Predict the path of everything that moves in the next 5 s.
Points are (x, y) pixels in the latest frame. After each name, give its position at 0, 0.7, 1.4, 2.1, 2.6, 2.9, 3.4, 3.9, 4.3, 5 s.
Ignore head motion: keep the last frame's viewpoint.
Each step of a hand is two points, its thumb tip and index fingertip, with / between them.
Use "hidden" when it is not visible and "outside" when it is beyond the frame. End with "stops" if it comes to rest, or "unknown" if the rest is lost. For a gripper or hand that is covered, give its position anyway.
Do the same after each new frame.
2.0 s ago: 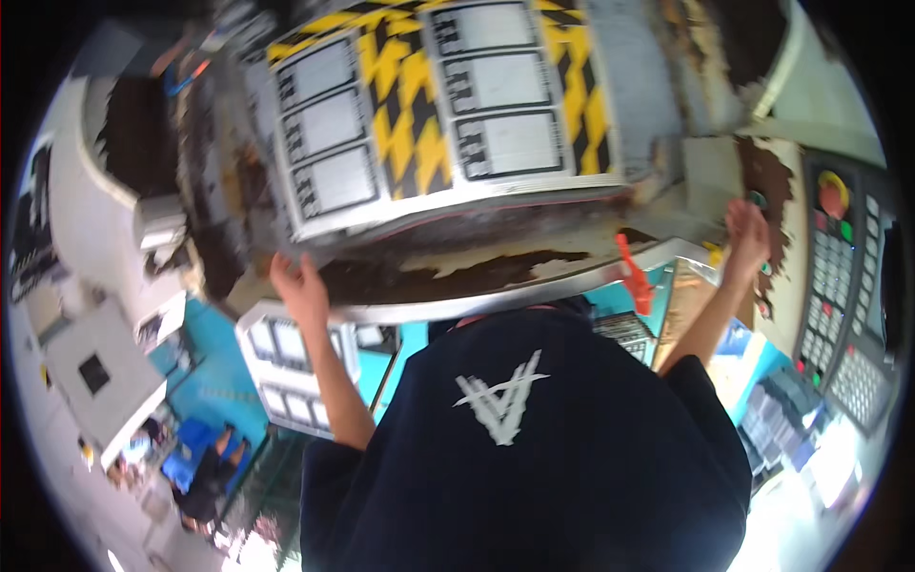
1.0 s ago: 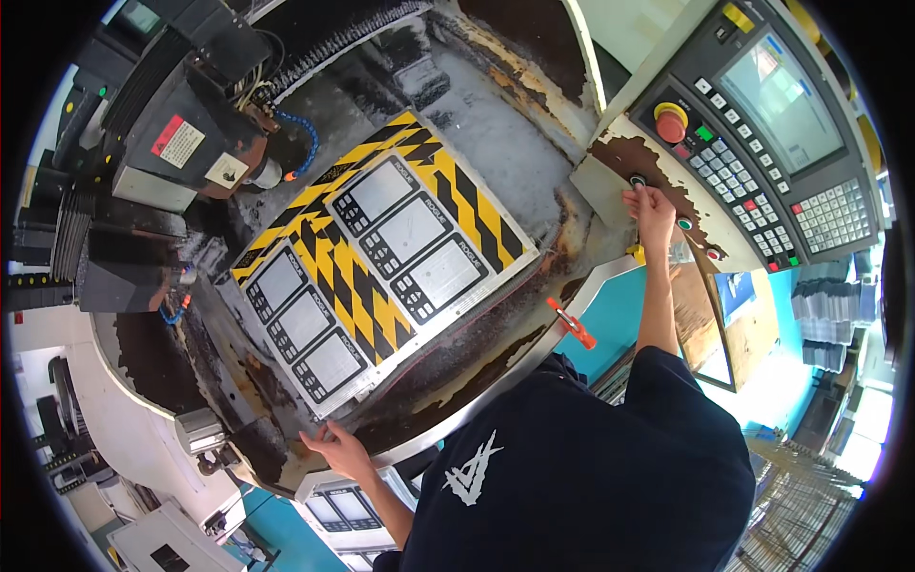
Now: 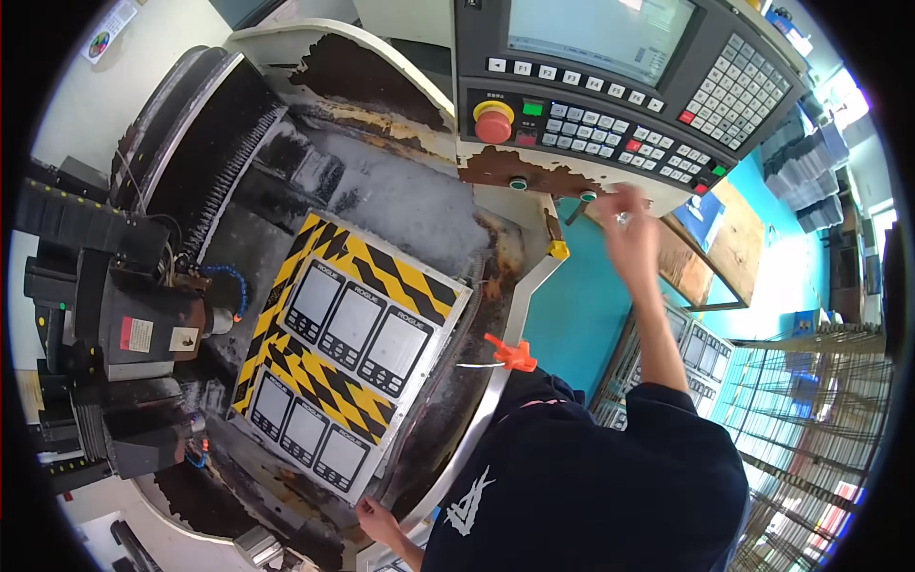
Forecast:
orange air blow gun: (513, 356) (513, 356) (513, 356) (513, 356) (508, 358) (483, 338) (465, 420) (493, 552) outside outside
left hand: (367, 497)/(367, 501) (369, 501)/(369, 503) (369, 499)/(367, 502) (363, 497)/(354, 499) (363, 497)/(365, 494) (372, 495)/(372, 494) (376, 501)/(387, 502) outside outside outside
right hand: (610, 202)/(620, 191) (519, 191)/(527, 193) (551, 199)/(550, 193) (692, 204)/(716, 173) (534, 355)/(515, 336) (499, 331)/(476, 318) (484, 405)/(487, 399) (497, 531)/(502, 528) outside/(531, 571) outside/(537, 564)

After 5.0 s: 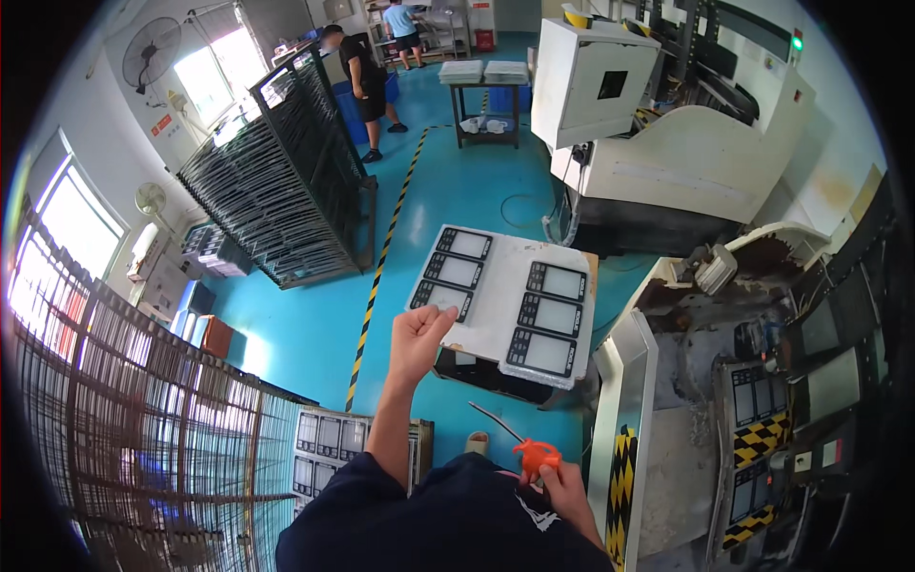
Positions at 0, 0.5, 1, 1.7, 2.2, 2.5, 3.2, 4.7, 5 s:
orange air blow gun: (538, 458) (548, 461) (538, 453) (524, 458) (530, 454) (537, 451) (522, 459) (571, 449) (603, 459)
left hand: (453, 311)/(424, 336) (437, 321)/(453, 340) (390, 334)/(378, 368) (386, 344)/(378, 344) (301, 346)/(337, 298) (321, 339)/(360, 294) (406, 325)/(410, 329) (536, 270)/(539, 276) (651, 291)/(631, 301)
right hand: (541, 467)/(532, 478) (548, 476)/(540, 488) (549, 458)/(536, 479) (533, 462)/(526, 483) (541, 457)/(530, 478) (546, 457)/(536, 477) (529, 466)/(523, 481) (563, 449)/(543, 471) (597, 460)/(567, 477)

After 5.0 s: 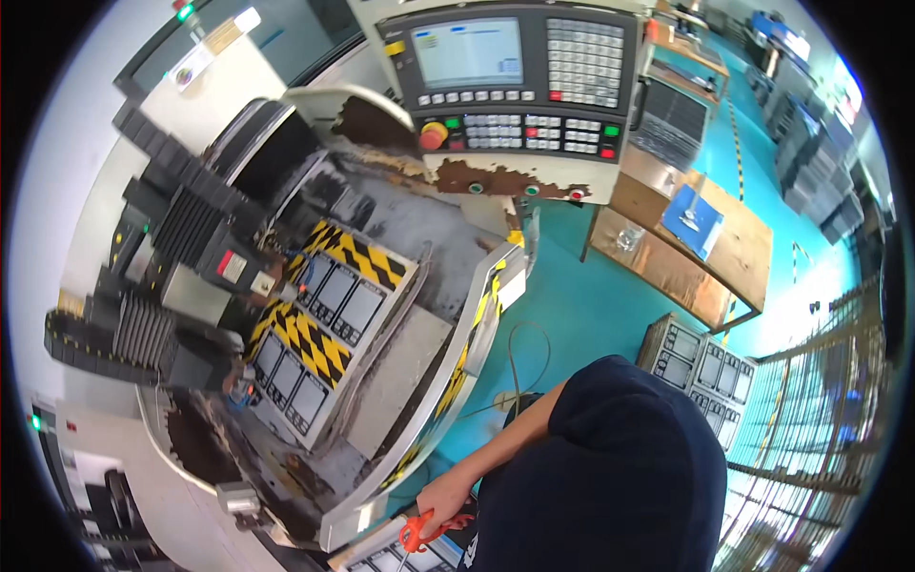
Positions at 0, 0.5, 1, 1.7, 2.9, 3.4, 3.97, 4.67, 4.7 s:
orange air blow gun: (417, 532) (368, 502) (379, 501) (391, 496) (427, 524) (427, 522) (441, 517) (416, 347) (419, 348)
left hand: outside outside (204, 541)/(227, 547) outside outside outside (437, 569)/(438, 566) (591, 501)/(600, 497) (597, 500)/(604, 495)
right hand: (423, 539)/(457, 527) (364, 509)/(394, 511) (375, 509)/(400, 508) (393, 502)/(423, 505) (436, 518)/(472, 512) (441, 516)/(472, 509) (455, 512)/(458, 499) (415, 361)/(405, 346) (419, 365)/(409, 352)

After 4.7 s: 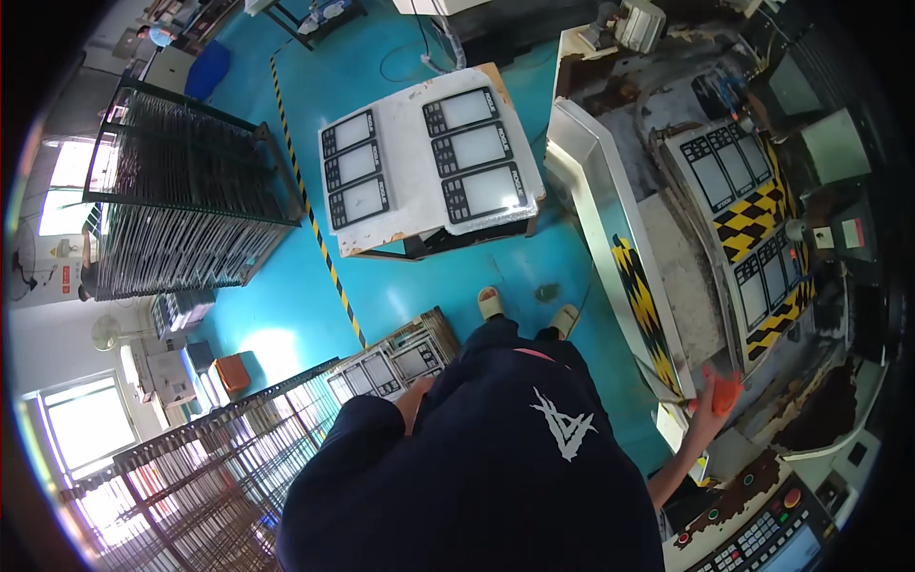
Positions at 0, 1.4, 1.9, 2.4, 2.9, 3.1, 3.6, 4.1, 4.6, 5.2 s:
orange air blow gun: (723, 393) (626, 299) (686, 366) (691, 382) stops
clear sheet with three black printed panels: (355, 166) (355, 166) (355, 166) (355, 166) (348, 165) (348, 171) (300, 169) (263, 163) (519, 200) (443, 155)
left hand: (442, 375)/(440, 380) (439, 341)/(445, 345) (439, 351)/(442, 355) (375, 262)/(365, 262) (400, 225)/(371, 202) (396, 228)/(374, 210) (293, 192)/(294, 200) (293, 227)/(279, 209) (461, 242)/(436, 202) (392, 195)/(412, 175)
right hand: (709, 372)/(718, 363) (618, 299)/(615, 297) (680, 352)/(687, 345) (685, 376)/(698, 369) (622, 434)/(615, 441) (602, 429)/(596, 436) (583, 409)/(577, 416) (541, 279)/(538, 264) (563, 253)/(538, 212) (744, 372)/(737, 356)

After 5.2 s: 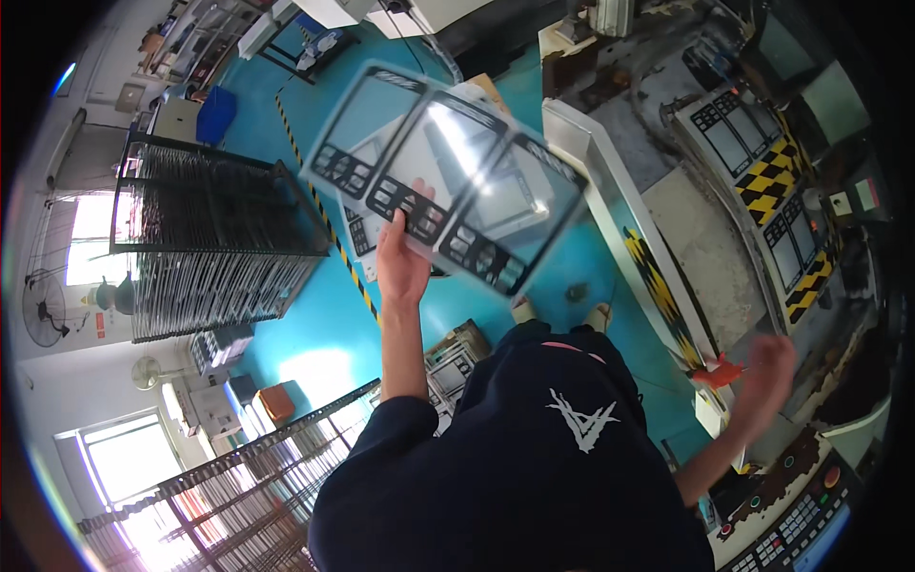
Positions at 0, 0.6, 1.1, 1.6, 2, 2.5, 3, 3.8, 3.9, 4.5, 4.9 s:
orange air blow gun: (721, 375) (724, 372) (637, 241) (422, 207) (453, 218) (526, 313) (520, 292) (523, 257) (524, 255) (587, 280) (576, 305)
clear sheet with three black printed panels: (440, 166) (391, 157) (309, 237) (304, 409) (312, 468) (316, 532) (354, 550) (345, 517) (346, 508) (379, 328) (400, 266)
left hand: (401, 212)/(418, 190) (374, 209)/(376, 181) (311, 286)/(312, 259) (315, 447)/(313, 424) (316, 494)/(324, 482) (336, 565)/(329, 549) outside/(375, 565) (360, 563)/(356, 535) (354, 554)/(353, 529) (339, 344)/(359, 334) (361, 277)/(383, 265)
right hand: (779, 351)/(771, 335) (702, 374)/(709, 371) (620, 264)/(613, 241) (427, 227)/(437, 227) (454, 238)/(466, 241) (527, 327)/(546, 330) (523, 302)/(543, 304) (521, 271)/(537, 281) (522, 267)/(538, 278) (584, 289)/(591, 309) (573, 308)/(575, 330)

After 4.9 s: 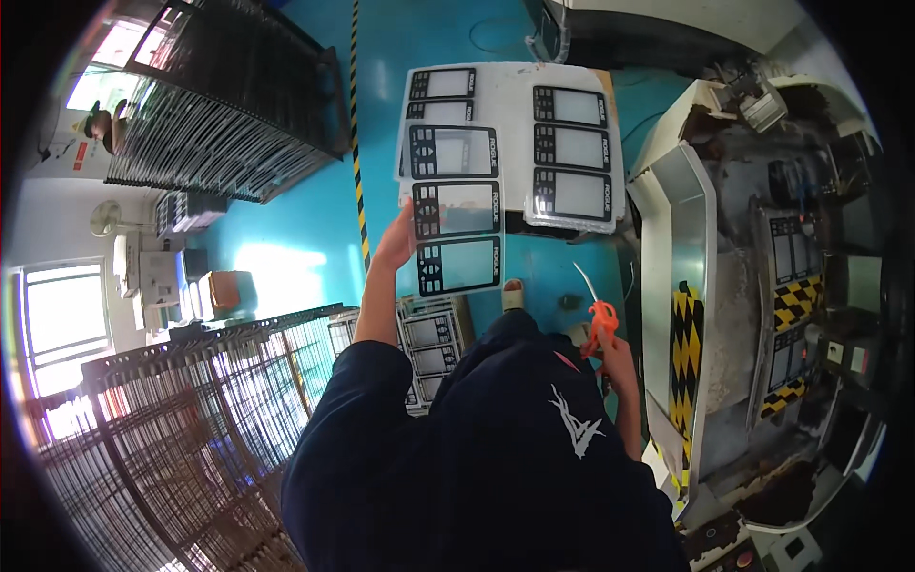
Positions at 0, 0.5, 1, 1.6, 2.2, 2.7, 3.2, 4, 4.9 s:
orange air blow gun: (600, 325) (606, 321) (605, 342) (603, 334) (617, 336) (624, 335) (624, 343) stops
clear sheet with three black printed panels: (456, 209) (443, 184) (459, 119) (449, 118) stops
left hand: (406, 200)/(434, 198) (396, 175)/(421, 178) (428, 135)/(414, 127) (498, 176)/(485, 170) (543, 195)/(513, 179) (593, 223)/(603, 203) (598, 221)/(606, 216) stops
right hand: (602, 328)/(592, 347) (606, 325)/(593, 343) (606, 344)/(592, 363) (602, 337)/(591, 358) (615, 344)/(605, 362) (622, 346)/(611, 355) (624, 352)/(610, 360) (612, 357)/(603, 364) (618, 360)/(605, 366)

